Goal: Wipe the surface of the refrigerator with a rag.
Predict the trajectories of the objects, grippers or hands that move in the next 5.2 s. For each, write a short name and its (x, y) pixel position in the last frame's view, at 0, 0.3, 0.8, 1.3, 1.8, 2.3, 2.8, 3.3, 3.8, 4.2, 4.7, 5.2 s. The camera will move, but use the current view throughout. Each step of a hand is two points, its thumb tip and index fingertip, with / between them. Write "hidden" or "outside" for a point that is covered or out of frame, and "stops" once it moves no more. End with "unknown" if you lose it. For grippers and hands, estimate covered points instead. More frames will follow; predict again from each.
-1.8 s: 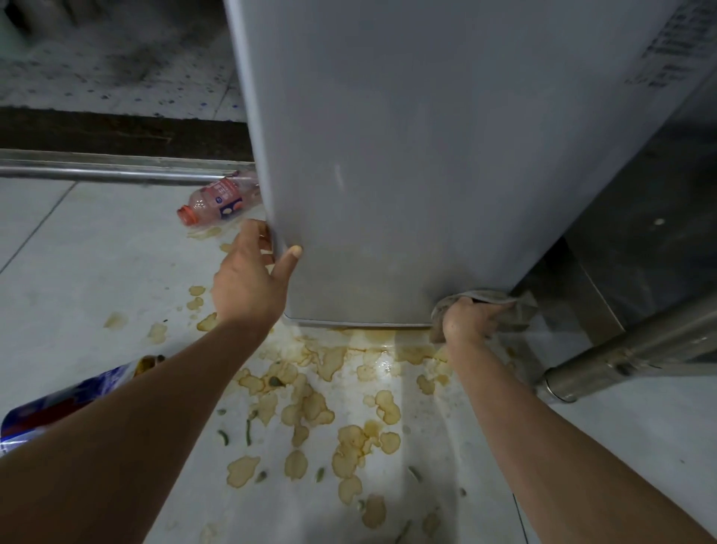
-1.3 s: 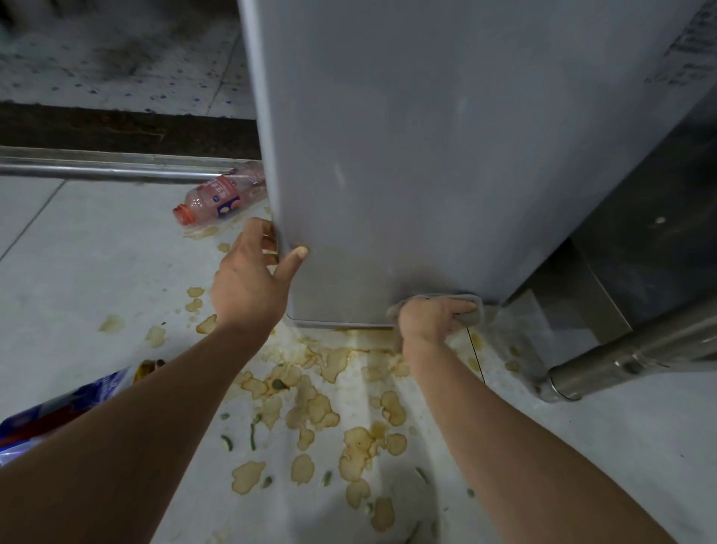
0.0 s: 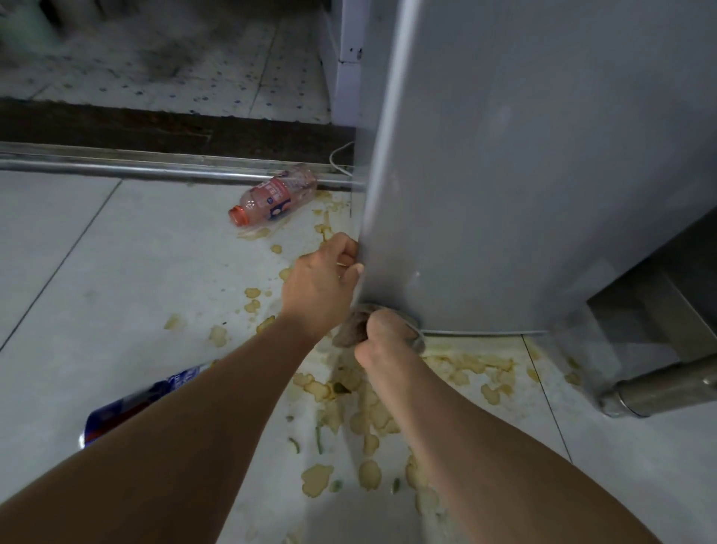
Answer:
gray-brown rag: hidden (336, 332) (436, 363) (581, 331) (555, 321) (636, 265) outside outside hidden hidden hidden hidden
left hand: (355, 263)/(356, 259) (342, 261)/(358, 246) (371, 277)/(376, 246) (627, 238)/(695, 201) (626, 206)/(670, 183) (641, 212)/(679, 187) outside outside unknown

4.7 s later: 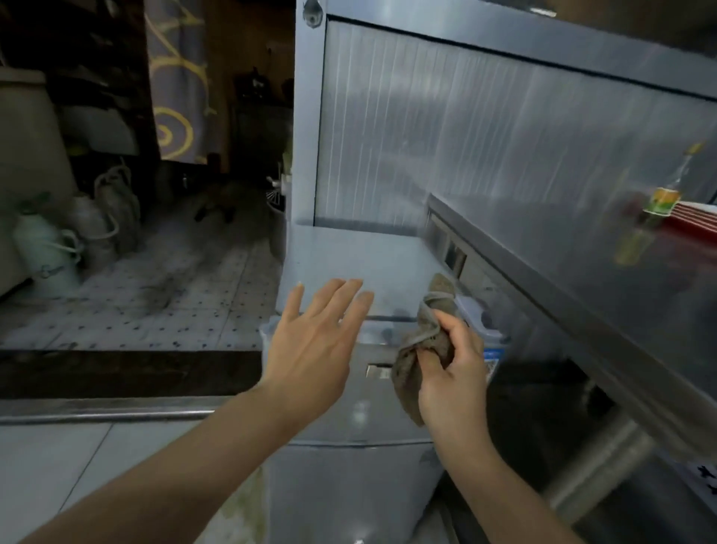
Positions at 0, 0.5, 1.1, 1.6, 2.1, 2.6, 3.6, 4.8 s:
gray-brown rag: (426, 350) (365, 216) (302, 142) (294, 149) (278, 180) (240, 181) (301, 216) (293, 281)
left hand: (345, 344)/(367, 281) (187, 204)/(226, 123) outside (152, 114)/(204, 101) (217, 154)/(252, 143) (225, 162)/(259, 156) (253, 204)/(280, 195) (261, 239)/(282, 233)
right hand: (418, 336)/(422, 305) (354, 208)/(354, 190) (301, 120)/(318, 118) (296, 140)/(304, 136) (282, 178)/(302, 167) (230, 186)/(259, 175) (284, 223)/(295, 218) (274, 292)/(288, 281)

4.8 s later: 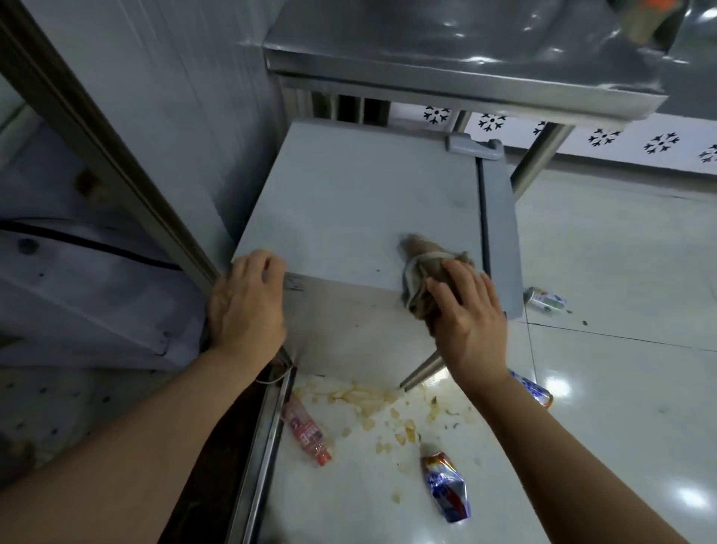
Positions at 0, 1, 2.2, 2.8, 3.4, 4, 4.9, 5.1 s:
gray-brown rag: (432, 280) (505, 291) (416, 316) (353, 293) (315, 290) (279, 295) (340, 331) (367, 324)
left hand: (265, 315)/(274, 280) (374, 315)/(374, 267) (336, 304)/(328, 261) (289, 293)/(276, 266) (278, 314)/(240, 299) (252, 326)/(223, 307) (302, 327)/(261, 311) (307, 330)/(261, 314)
right hand: (440, 305)/(435, 286) (493, 315)/(500, 298) (401, 325)/(398, 311) (348, 306)/(337, 286) (308, 307)/(294, 285) (277, 314)/(253, 293) (343, 340)/(320, 334) (369, 327)/(352, 322)

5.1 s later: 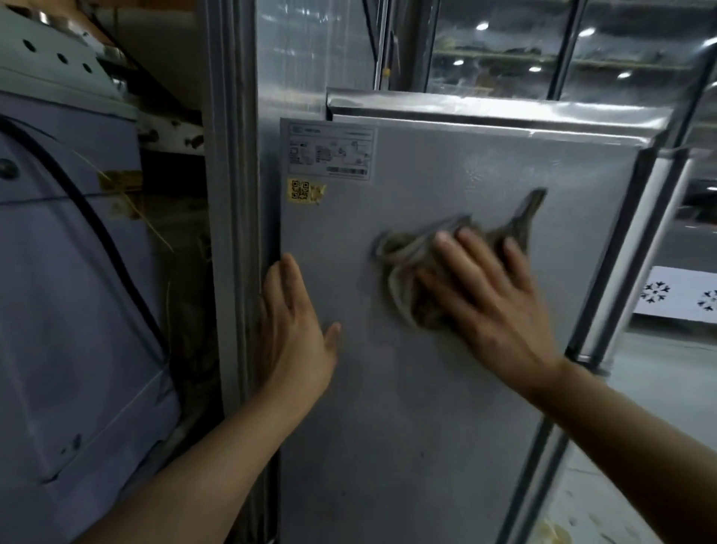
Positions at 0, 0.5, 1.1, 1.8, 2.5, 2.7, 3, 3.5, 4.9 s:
gray-brown rag: (446, 267) (510, 314) (561, 332) (548, 335) (453, 324) (400, 419) (382, 318) (326, 304) (382, 474)
left hand: (341, 316)/(283, 247) (363, 319)/(280, 255) (366, 342)/(292, 278) (360, 352)/(295, 290) (339, 390)/(280, 337) (324, 418)/(275, 359) (319, 426)/(283, 360) (279, 432)/(268, 393) (309, 461)/(273, 398)
right hand: (447, 287)/(426, 251) (504, 335)/(490, 291) (542, 349)/(560, 296) (523, 358)/(540, 315) (439, 348)/(439, 309) (409, 440)/(381, 407) (379, 345)/(367, 305) (318, 333)/(303, 290) (414, 497)/(367, 472)

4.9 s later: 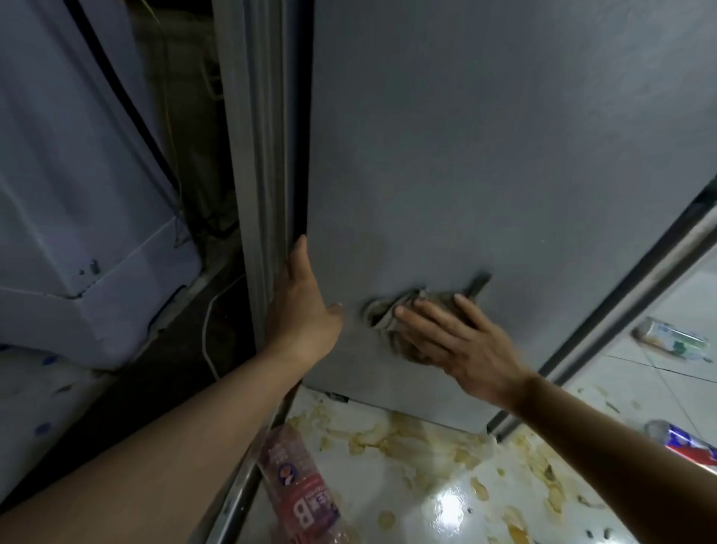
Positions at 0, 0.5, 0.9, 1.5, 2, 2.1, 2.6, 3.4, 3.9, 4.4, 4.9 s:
gray-brown rag: (417, 321) (473, 325) (609, 272) (593, 295) (517, 340) (517, 320) (445, 327) (362, 312) (323, 290) (307, 366) (353, 341)
left hand: (340, 297)/(301, 226) (363, 295)/(299, 227) (365, 294)/(298, 226) (352, 325)/(301, 260) (344, 334)/(302, 268) (343, 344)/(303, 278) (346, 353)/(308, 285) (316, 359)/(306, 305) (284, 361)/(285, 328) (273, 372)/(279, 342) (303, 370)/(297, 324)
right hand: (446, 346)/(403, 315) (489, 356)/(456, 320) (574, 305)/(602, 255) (553, 324)/(595, 286) (526, 362)/(502, 327) (521, 341)/(514, 299) (471, 346)/(427, 320) (375, 335)/(338, 315) (333, 311)/(298, 286) (323, 394)/(289, 383) (369, 359)/(334, 341)

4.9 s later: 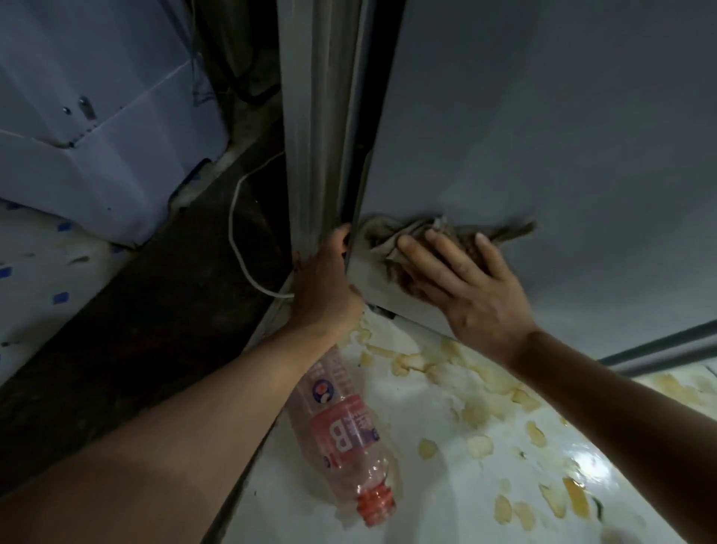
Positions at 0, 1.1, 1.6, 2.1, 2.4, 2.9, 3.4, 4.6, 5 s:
gray-brown rag: (423, 252) (562, 309) (578, 353) (578, 358) (536, 370) (485, 350) (359, 290) (533, 370) (582, 393)
left hand: (351, 281)/(348, 223) (396, 311)/(362, 243) (435, 331)/(409, 264) (452, 336)/(427, 250) (441, 343)/(420, 257) (365, 335)/(345, 266) (318, 312)/(298, 249) (484, 345)/(453, 273) (484, 347)/(450, 271)
right hand: (441, 278)/(399, 250) (588, 339)/(542, 308) (606, 373)/(554, 347) (610, 383)/(570, 355) (567, 390)/(511, 403) (502, 371)/(475, 351) (373, 319)/(335, 297) (550, 403)/(507, 378) (572, 416)/(552, 385)

